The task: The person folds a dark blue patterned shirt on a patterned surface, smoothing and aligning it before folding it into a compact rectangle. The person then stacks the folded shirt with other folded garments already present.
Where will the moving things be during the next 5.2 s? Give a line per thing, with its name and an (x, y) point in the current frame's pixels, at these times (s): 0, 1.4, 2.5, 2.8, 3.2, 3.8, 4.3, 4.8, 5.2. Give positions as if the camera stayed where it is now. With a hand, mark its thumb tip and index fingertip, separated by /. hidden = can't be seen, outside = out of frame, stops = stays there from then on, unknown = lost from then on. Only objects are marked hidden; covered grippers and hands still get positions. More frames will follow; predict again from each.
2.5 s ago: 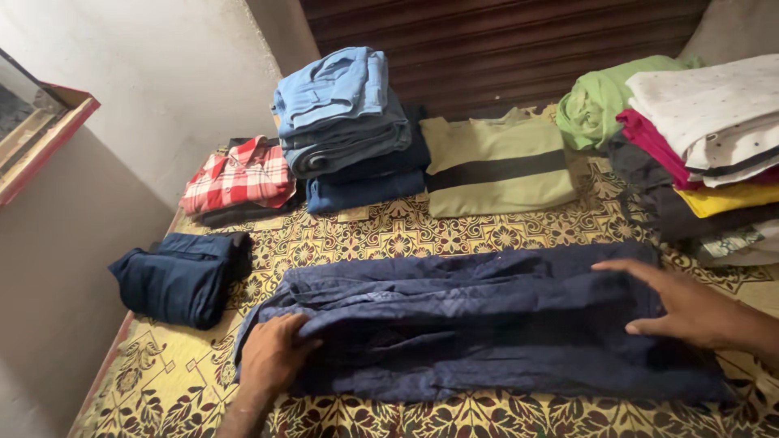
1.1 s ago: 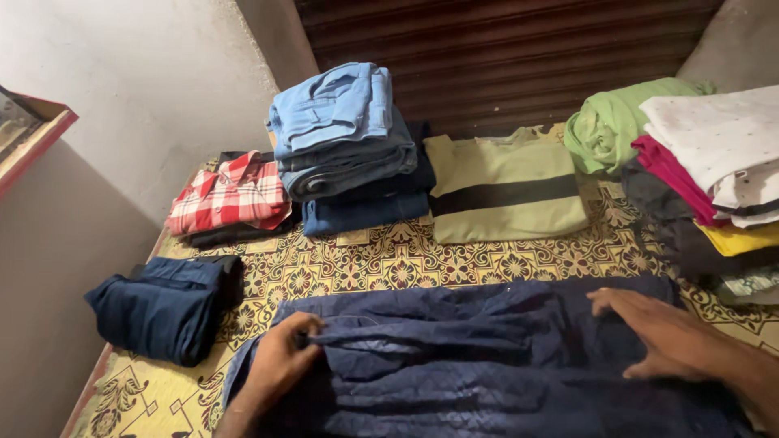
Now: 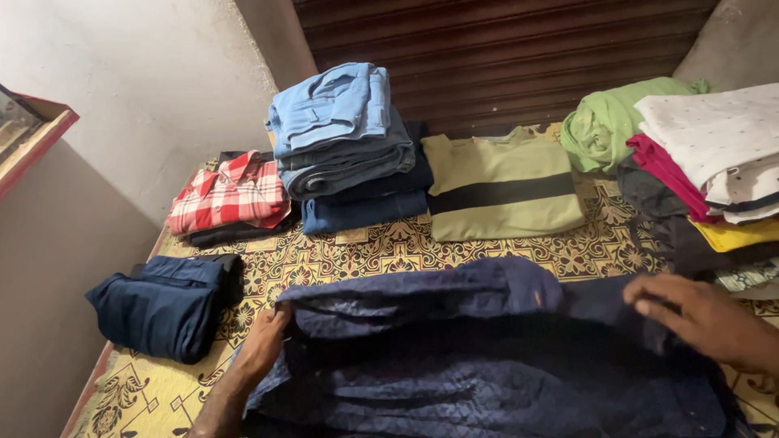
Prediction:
dark blue patterned shirt: (475, 359) (479, 351) (474, 357) (462, 355) (467, 358) (471, 360) (471, 364) (472, 363) (459, 367)
left hand: (291, 307)/(292, 335) (306, 360)/(311, 348) (426, 389)/(407, 331) (390, 363)/(374, 318) (385, 361)/(368, 317) (384, 362)/(366, 314) (438, 362)/(414, 312) (345, 351)/(323, 315) (184, 383)/(188, 360)
right hand: (641, 314)/(634, 303) (630, 306)/(587, 286) (569, 354)/(556, 314) (573, 351)/(565, 321) (576, 342)/(573, 326) (594, 322)/(610, 322) (478, 380)/(464, 335) (509, 393)/(500, 330) (484, 410)/(472, 334)

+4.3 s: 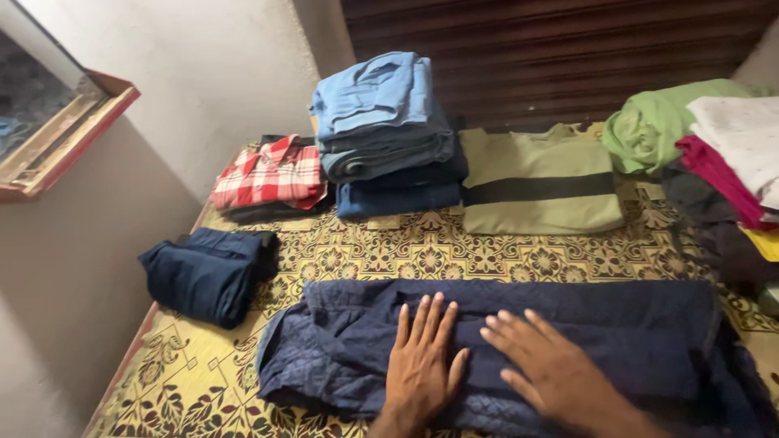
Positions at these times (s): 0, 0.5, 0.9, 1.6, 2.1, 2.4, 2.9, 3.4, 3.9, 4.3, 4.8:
dark blue patterned shirt: (499, 356) (499, 357) (486, 358) (460, 328) (465, 338) (470, 344) (480, 356) (490, 356) (488, 354) (491, 363) (491, 360)
left hand: (465, 352)/(444, 301) (373, 333)/(354, 297) (221, 347)/(226, 327) (289, 303)/(297, 274) (290, 309)/(298, 302) (300, 307)/(307, 293) (376, 388)/(390, 332) (369, 362)/(378, 354) (399, 376)/(410, 350) (395, 405)/(413, 384) (362, 388)/(367, 377)
right hand: (505, 373)/(493, 327) (535, 389)/(530, 326) (508, 402)/(502, 327) (323, 343)/(315, 322) (327, 394)/(308, 377) (353, 371)/(338, 347) (614, 392)/(607, 363) (663, 387)/(670, 365) (696, 360)/(699, 353) (714, 434)/(711, 420) outside

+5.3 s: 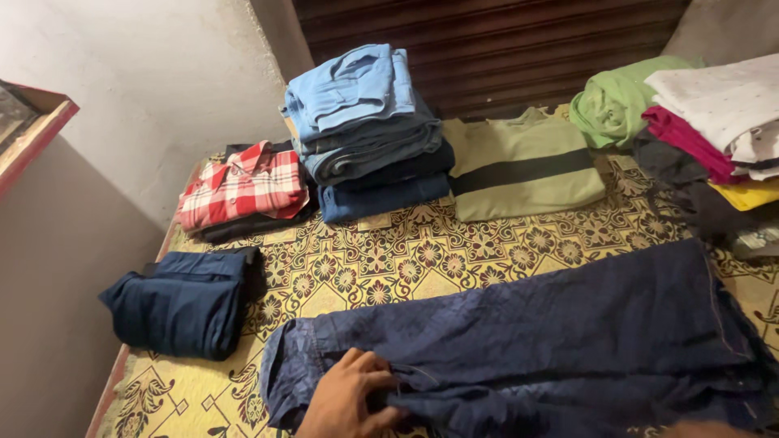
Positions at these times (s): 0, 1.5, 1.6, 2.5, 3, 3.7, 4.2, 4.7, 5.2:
dark blue patterned shirt: (511, 350) (521, 353) (522, 352) (516, 352) (518, 352) (526, 350) (543, 354) (523, 358) (514, 353)
left hand: (394, 412)/(392, 383) (415, 325)/(406, 313) (443, 331)/(437, 307) (374, 348)/(357, 312) (557, 386)/(533, 312) (663, 328)/(658, 323) (736, 402)/(701, 335) outside/(688, 322) (714, 341)/(651, 297)
right hand: outside (664, 291)/(667, 265) (631, 297)/(629, 270) (619, 340)/(619, 284) (668, 303)/(666, 271) (741, 353)/(711, 332) (761, 365)/(734, 347) (700, 349)/(727, 314) (668, 313)/(656, 266)

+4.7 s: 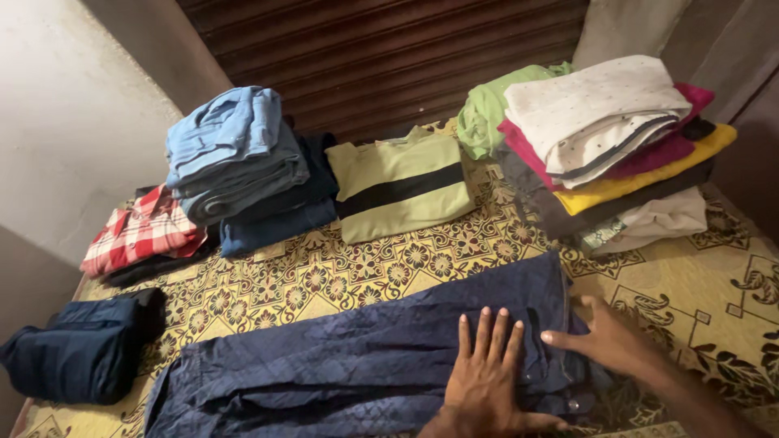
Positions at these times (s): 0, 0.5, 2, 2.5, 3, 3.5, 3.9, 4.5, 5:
dark blue patterned shirt: (383, 365) (350, 366) (314, 375) (282, 388) (255, 389) (248, 381) (253, 380) (212, 391) (162, 403)
left hand: (559, 429)/(512, 321) (502, 343)/(479, 300) (469, 399)/(414, 329) (414, 402)/(362, 326) (288, 394)/(261, 348) (311, 383)/(282, 344) (313, 386)/(274, 347) (239, 378)/(237, 351) (147, 393)/(151, 366)
right hand: (547, 341)/(585, 302) (487, 315)/(492, 268) (456, 333)/(471, 314) (390, 334)/(387, 322) (322, 376)/(306, 340) (320, 382)/(306, 352) (330, 365)/(336, 316) (297, 320)/(278, 341) (138, 412)/(143, 388)

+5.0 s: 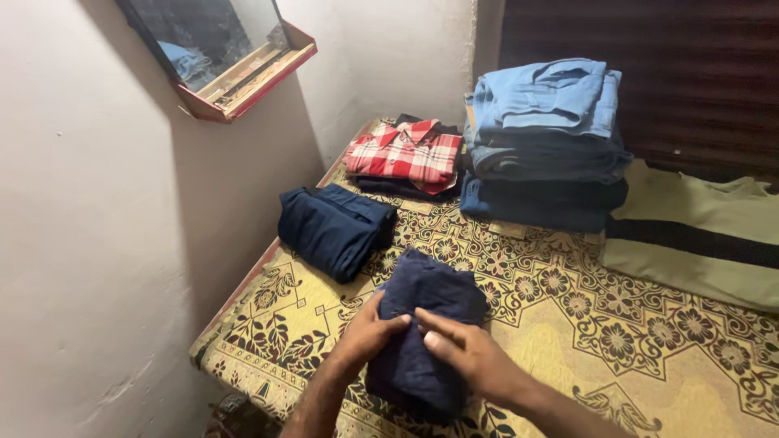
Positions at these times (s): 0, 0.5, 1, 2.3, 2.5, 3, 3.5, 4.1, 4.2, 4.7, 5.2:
dark blue patterned shirt: (426, 335) (428, 321) (428, 321) (541, 339) (535, 347) (539, 333) (466, 252) (396, 169) (391, 156) (410, 149) (419, 144)
left hand: (411, 316)/(407, 292) (394, 315)/(406, 279) (389, 320)/(405, 286) (476, 316)/(475, 324) (495, 344)/(483, 335) (516, 342)/(492, 309) (433, 244)/(417, 225) (369, 156)/(360, 141) (367, 146)/(357, 131) (378, 126)/(368, 118) (395, 125)/(379, 103)
right hand: (433, 338)/(419, 313) (420, 355)/(410, 316) (466, 369)/(430, 329) (619, 354)/(590, 350) (657, 369)/(635, 367) (585, 318)/(575, 320) (517, 249)/(508, 251) (431, 167)/(434, 168) (425, 157)/(430, 154) (419, 155)/(440, 139) (423, 154)/(458, 134)

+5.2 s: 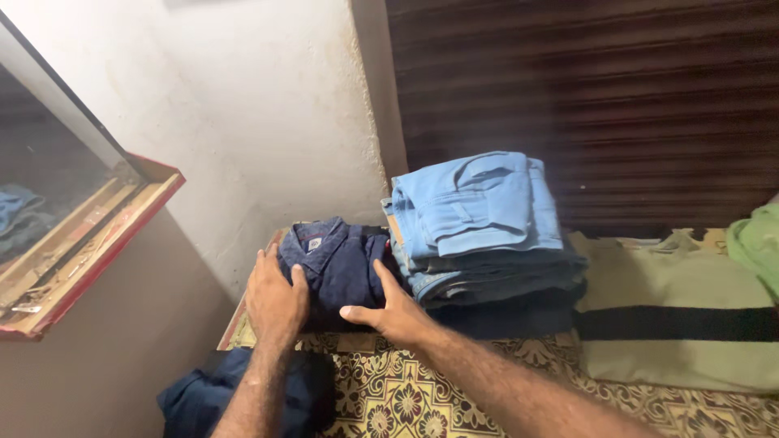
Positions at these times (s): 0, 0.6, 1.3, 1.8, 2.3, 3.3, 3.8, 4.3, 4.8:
left hand: (297, 265)/(269, 240) (393, 271)/(368, 244) (760, 344)/(719, 282) outside outside outside outside outside outside
right hand: (343, 313)/(380, 259) (502, 270)/(510, 227) outside outside outside outside outside outside outside

